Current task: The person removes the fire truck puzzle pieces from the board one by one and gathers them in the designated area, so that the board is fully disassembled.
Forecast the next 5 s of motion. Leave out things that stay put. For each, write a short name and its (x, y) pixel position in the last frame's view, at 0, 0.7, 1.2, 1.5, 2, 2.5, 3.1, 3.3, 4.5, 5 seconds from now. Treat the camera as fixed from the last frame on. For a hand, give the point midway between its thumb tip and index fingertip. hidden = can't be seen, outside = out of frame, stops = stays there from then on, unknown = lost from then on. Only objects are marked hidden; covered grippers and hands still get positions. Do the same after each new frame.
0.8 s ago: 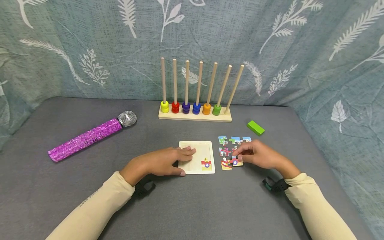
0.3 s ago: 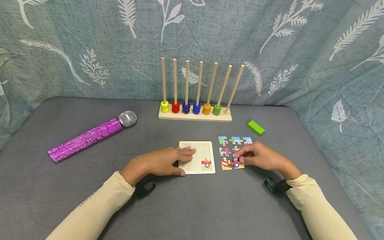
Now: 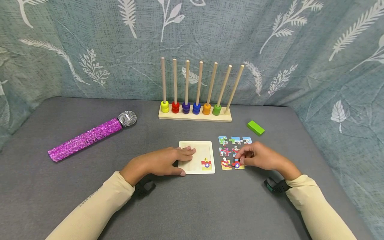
right hand: (230, 160) (229, 154) (221, 153) (215, 153) (208, 155) (202, 155) (200, 156) stops

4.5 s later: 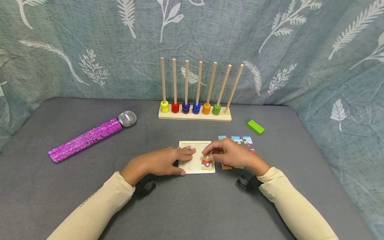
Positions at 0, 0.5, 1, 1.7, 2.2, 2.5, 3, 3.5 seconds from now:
red and yellow puzzle piece with wheel: (207, 163) (208, 167) (209, 175) (209, 174) (212, 166) (217, 163) (226, 162) hidden
right hand: (199, 155) (198, 158) (198, 166) (200, 171) (202, 164) (206, 158) (215, 157) unknown

